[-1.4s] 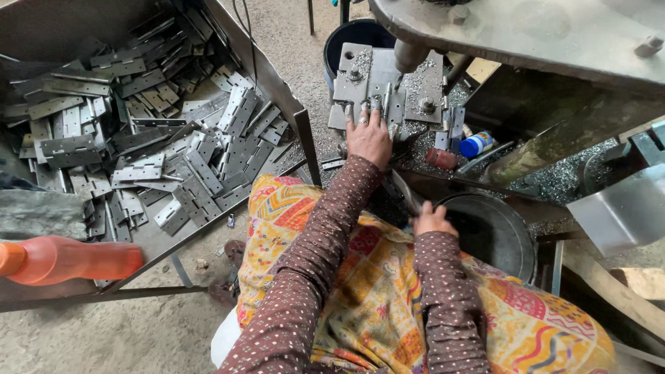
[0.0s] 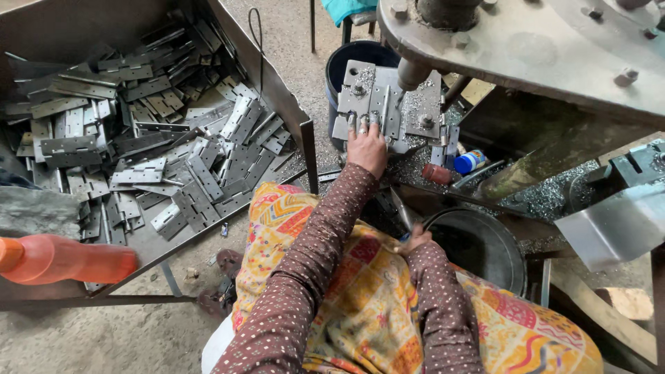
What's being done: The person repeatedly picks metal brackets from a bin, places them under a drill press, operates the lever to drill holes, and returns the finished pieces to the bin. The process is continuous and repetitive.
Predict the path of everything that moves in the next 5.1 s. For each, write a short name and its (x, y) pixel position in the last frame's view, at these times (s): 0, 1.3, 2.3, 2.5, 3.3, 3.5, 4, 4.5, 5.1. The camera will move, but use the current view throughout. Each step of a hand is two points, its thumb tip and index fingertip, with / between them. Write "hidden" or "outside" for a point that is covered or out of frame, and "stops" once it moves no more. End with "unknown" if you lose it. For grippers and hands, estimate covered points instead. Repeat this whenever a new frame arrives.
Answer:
drill press lever handle: (401, 211) (411, 202) (426, 202) (430, 208) (427, 212) (424, 212) (426, 211) (423, 211) (409, 202)
steel hinge bracket: (386, 109) (389, 87) stops
steel hinge bracket: hidden hidden (238, 113) (238, 113) (240, 115) (242, 112) (242, 112) (240, 111) (264, 116)
left hand: (380, 142)/(375, 137) (387, 118)/(382, 119) (256, 128)/(234, 112) (261, 125)/(241, 118) (251, 121)/(243, 116) (248, 123)/(246, 122) (248, 122)/(244, 124) (237, 120)/(235, 126) (264, 131)/(257, 119)
right hand: (393, 247)/(419, 226) (404, 235)/(429, 221) (428, 214)/(442, 213) (430, 217)/(445, 219) (427, 221)/(441, 221) (424, 221)/(438, 220) (426, 221)/(440, 220) (422, 220)/(436, 220) (410, 211)/(423, 211)

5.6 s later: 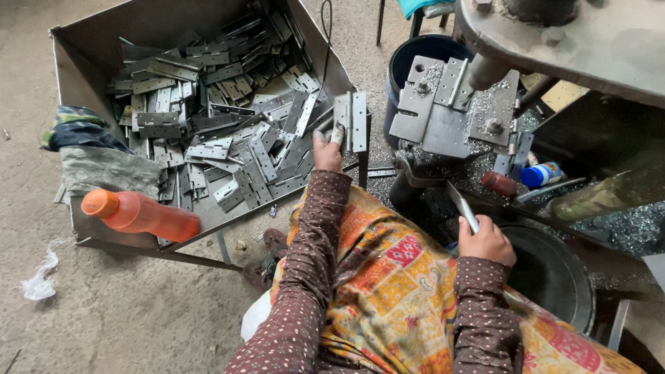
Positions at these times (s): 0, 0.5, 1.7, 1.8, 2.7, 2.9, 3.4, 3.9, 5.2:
drill press lever handle: (463, 208) (465, 210) (454, 204) (454, 205) (445, 218) (444, 216) (443, 219) stops
steel hinge bracket: (350, 122) (362, 126) (447, 128) (447, 130) (449, 116) (447, 119) (447, 118) (447, 106) (454, 89)
left hand: (340, 124)/(333, 118) (347, 125)/(340, 115) (441, 156)/(433, 136) (438, 162)/(431, 144) (433, 141)/(432, 125) (429, 145)/(429, 131) (429, 147)/(429, 132) (430, 130)/(430, 122) (446, 118)/(436, 113)
right hand: (464, 218)/(477, 221) (464, 217)/(478, 221) (455, 217)/(471, 219) (454, 218)/(469, 220) (433, 253)/(465, 231) (433, 253)/(464, 235) (437, 253)/(461, 236) (430, 254)/(462, 231) (428, 259)/(457, 238)

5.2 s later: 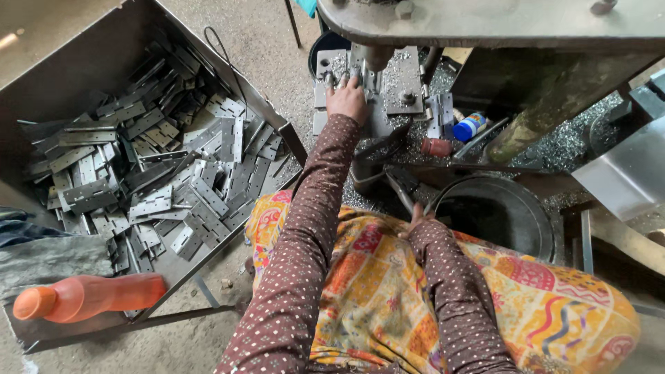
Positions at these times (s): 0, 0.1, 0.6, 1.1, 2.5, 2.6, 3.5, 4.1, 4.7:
drill press lever handle: (402, 196) (403, 192) (402, 186) (404, 181) (406, 180) (406, 183) (402, 191) stops
steel hinge bracket: (364, 73) (363, 69) (363, 71) (376, 130) (365, 104) (365, 103) (364, 103) (363, 95) (365, 82)
left hand: (370, 101)/(360, 98) (367, 103)/(358, 100) (364, 99)/(357, 95) (367, 154)/(363, 143) (370, 127)/(360, 118) (369, 128)/(360, 117) (359, 131)/(356, 122) (358, 127)/(356, 118) (362, 118)/(360, 115)
right hand: (400, 236)/(420, 207) (401, 232)/(422, 202) (405, 222)/(424, 201) (407, 193)/(419, 186) (409, 205)/(424, 188) (408, 216)/(426, 197) (402, 228)/(423, 208) stops

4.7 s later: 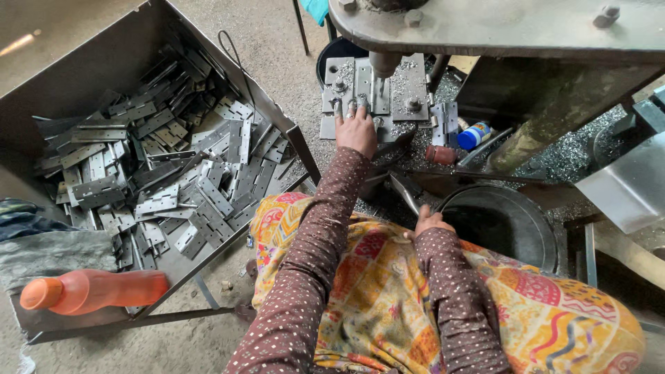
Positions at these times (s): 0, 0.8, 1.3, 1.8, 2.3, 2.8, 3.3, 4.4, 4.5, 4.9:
drill press lever handle: (406, 195) (407, 195) (420, 185) (425, 178) (419, 182) (408, 186) (404, 183) (404, 197) (404, 190) (405, 197)
steel hinge bracket: (372, 89) (372, 79) stops
steel hinge bracket: (189, 242) (189, 242) (189, 242) (186, 244) (185, 242) (205, 164) (372, 123) (372, 111) (371, 112) (371, 101)
left hand: (369, 125)/(366, 122) (366, 108)/(365, 111) (332, 161)/(330, 142) (225, 227)/(188, 226) (211, 225)/(193, 220) (218, 174)/(200, 173) (361, 149)/(367, 121) (366, 141)/(362, 136) (364, 139)/(362, 134) (368, 128)/(364, 125)
right hand: (406, 234)/(428, 212) (406, 231)/(430, 206) (422, 207)/(443, 201) (431, 191)/(446, 188) (423, 192)/(437, 190) (410, 194)/(423, 192) (407, 195)/(420, 189) (401, 236)/(423, 216) (407, 224)/(429, 208) (402, 230)/(423, 210)

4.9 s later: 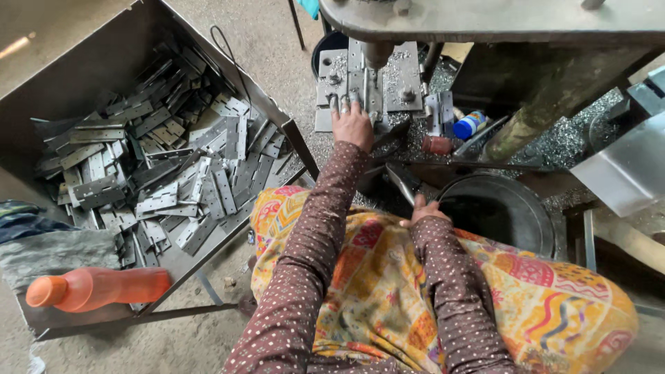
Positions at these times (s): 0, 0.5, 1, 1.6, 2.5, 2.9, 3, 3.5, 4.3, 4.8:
drill press lever handle: (402, 188) (401, 191) (402, 189) (402, 192) (399, 171) (400, 173) (400, 173) (402, 174) (402, 181) (402, 182)
steel hinge bracket: (366, 92) (363, 92) (366, 79) (364, 69) (384, 124) (340, 108) (348, 105) (367, 109) (366, 106) (365, 104)
left hand: (364, 120)/(360, 118) (365, 125)/(358, 123) (364, 107)/(360, 102) (363, 101)/(359, 102) (371, 136)/(370, 130) (354, 119)/(356, 107) (336, 119)/(332, 96) (374, 138)/(363, 121) (365, 128)/(361, 122) (361, 129)/(359, 126)
right hand: (401, 221)/(421, 200) (403, 223)/(424, 200) (401, 223)/(423, 202) (402, 221)/(423, 198) (409, 180)/(417, 178) (410, 179)/(417, 179) (410, 180)/(416, 179) (412, 179)/(418, 179) (403, 213)/(425, 193) (405, 217)/(425, 197)

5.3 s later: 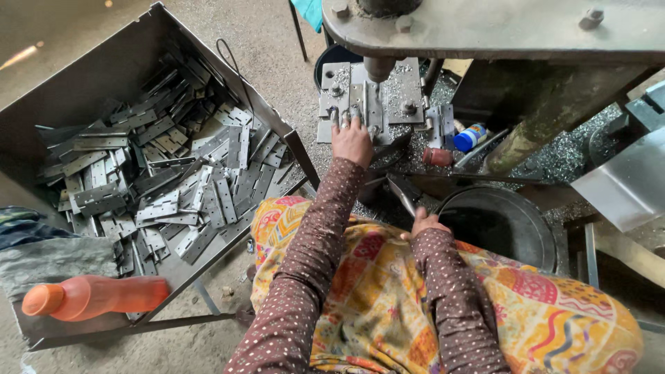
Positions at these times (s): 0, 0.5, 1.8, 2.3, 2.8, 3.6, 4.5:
drill press lever handle: (402, 197) (402, 197) (402, 194) (402, 195) (404, 201) (423, 183) (408, 188)
steel hinge bracket: (366, 105) (367, 91) (368, 94) (367, 94) (365, 85) stops
steel hinge bracket: (211, 207) (211, 207) (211, 207) (211, 207) (211, 207) (217, 210) (368, 131)
left hand: (361, 134)/(360, 131) (367, 129)/(363, 131) (365, 130)/(362, 129) (374, 130)/(360, 126) (367, 123)/(362, 124) (230, 203)/(204, 197) (379, 154)/(359, 137)
right hand: (401, 238)/(424, 215) (401, 236)/(422, 214) (404, 229)/(425, 208) (404, 231)/(425, 210) (402, 240)/(421, 215) (428, 190)/(438, 190) (410, 193)/(421, 189)

